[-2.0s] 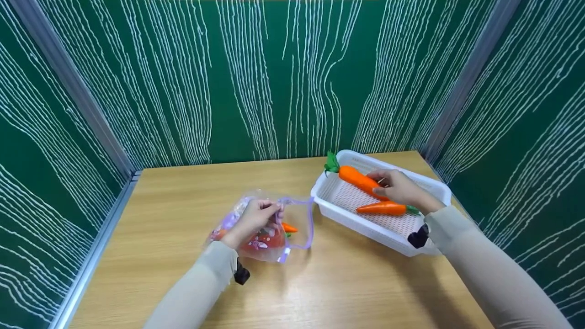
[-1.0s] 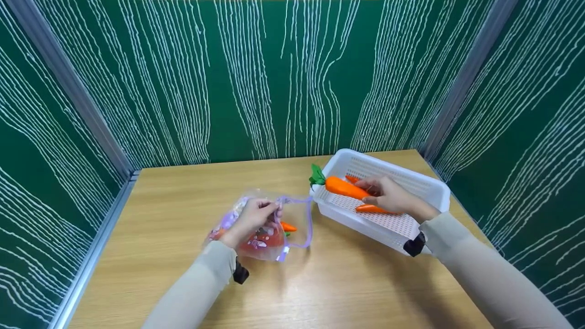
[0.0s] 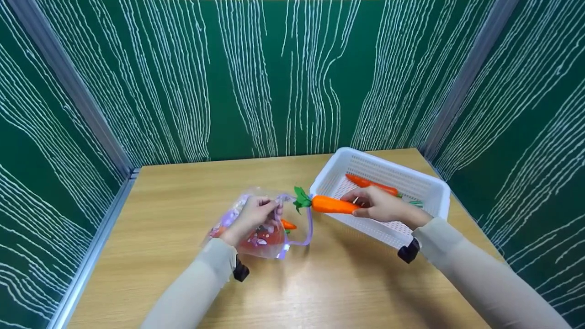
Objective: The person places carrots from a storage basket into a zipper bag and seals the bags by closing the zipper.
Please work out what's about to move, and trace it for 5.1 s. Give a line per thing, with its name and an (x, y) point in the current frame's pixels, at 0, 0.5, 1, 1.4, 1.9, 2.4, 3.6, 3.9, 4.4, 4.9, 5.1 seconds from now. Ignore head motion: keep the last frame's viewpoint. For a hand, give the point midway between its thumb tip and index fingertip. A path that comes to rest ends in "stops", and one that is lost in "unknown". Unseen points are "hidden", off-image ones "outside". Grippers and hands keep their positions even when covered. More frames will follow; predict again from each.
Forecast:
orange carrot with broad green leaves: (333, 206) (327, 213) (320, 218) (313, 222) (306, 224) (300, 222) (290, 224) stops
right hand: (358, 207) (352, 214) (344, 219) (338, 222) (329, 224) (321, 222) (304, 227) (301, 227) (309, 226) stops

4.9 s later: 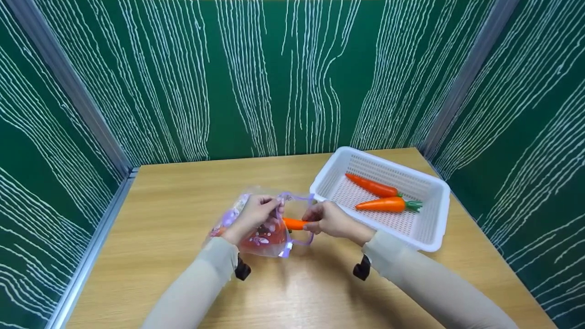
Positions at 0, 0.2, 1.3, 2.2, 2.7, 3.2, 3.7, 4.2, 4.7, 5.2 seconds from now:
orange carrot with broad green leaves: (292, 224) (288, 223) (277, 228) (270, 234) stops
right hand: (314, 225) (311, 223) (297, 226) (303, 224) (314, 216) (326, 206) (337, 199) (350, 193) (361, 190) (372, 190)

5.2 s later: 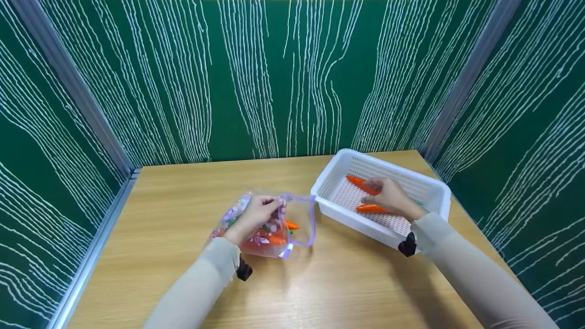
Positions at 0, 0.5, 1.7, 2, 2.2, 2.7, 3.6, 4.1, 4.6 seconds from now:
orange carrot with narrow green stalks: (374, 209) (374, 209) (374, 209) (374, 209) (374, 209) (374, 209) (379, 207) (378, 202) (380, 192)
right hand: (373, 192) (383, 194) (387, 183) (387, 185) (388, 188) (392, 196) (396, 208) (395, 207) (394, 198)

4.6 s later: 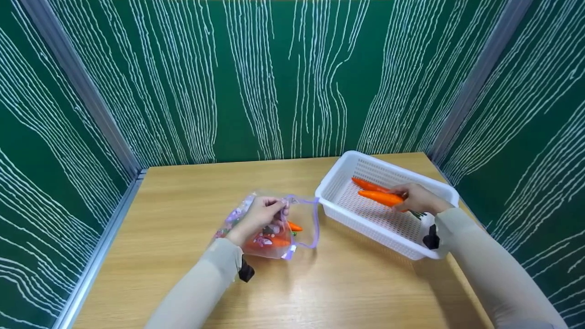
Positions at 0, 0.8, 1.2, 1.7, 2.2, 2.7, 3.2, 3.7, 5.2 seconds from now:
orange carrot with narrow green stalks: (383, 197) (381, 188) (377, 186) (368, 187) (358, 191) (350, 195) (344, 198) (339, 203) (315, 233)
right hand: (400, 201) (397, 190) (392, 188) (384, 190) (375, 193) (367, 196) (362, 200) (357, 205) (334, 234)

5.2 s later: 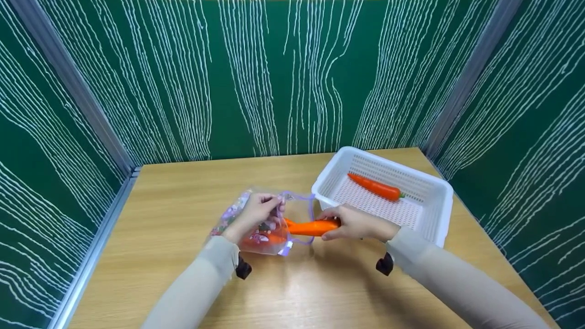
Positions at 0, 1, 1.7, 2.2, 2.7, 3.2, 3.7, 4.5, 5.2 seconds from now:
orange carrot with narrow green stalks: (312, 228) (303, 231) (297, 221) (292, 223) (283, 227) (272, 230) (266, 232) (260, 235) (258, 238)
right hand: (330, 229) (320, 230) (320, 225) (316, 226) (309, 225) (307, 224) (301, 227) (300, 227) (310, 217)

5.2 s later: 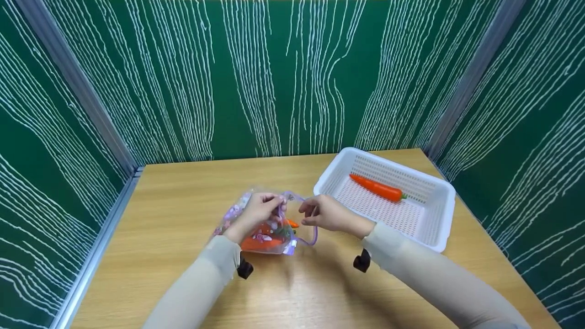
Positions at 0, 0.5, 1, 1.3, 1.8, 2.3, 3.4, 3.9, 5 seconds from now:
right hand: (312, 217) (322, 210) (330, 202) (335, 198) (345, 191) (356, 182) (383, 174) (390, 177) (395, 190)

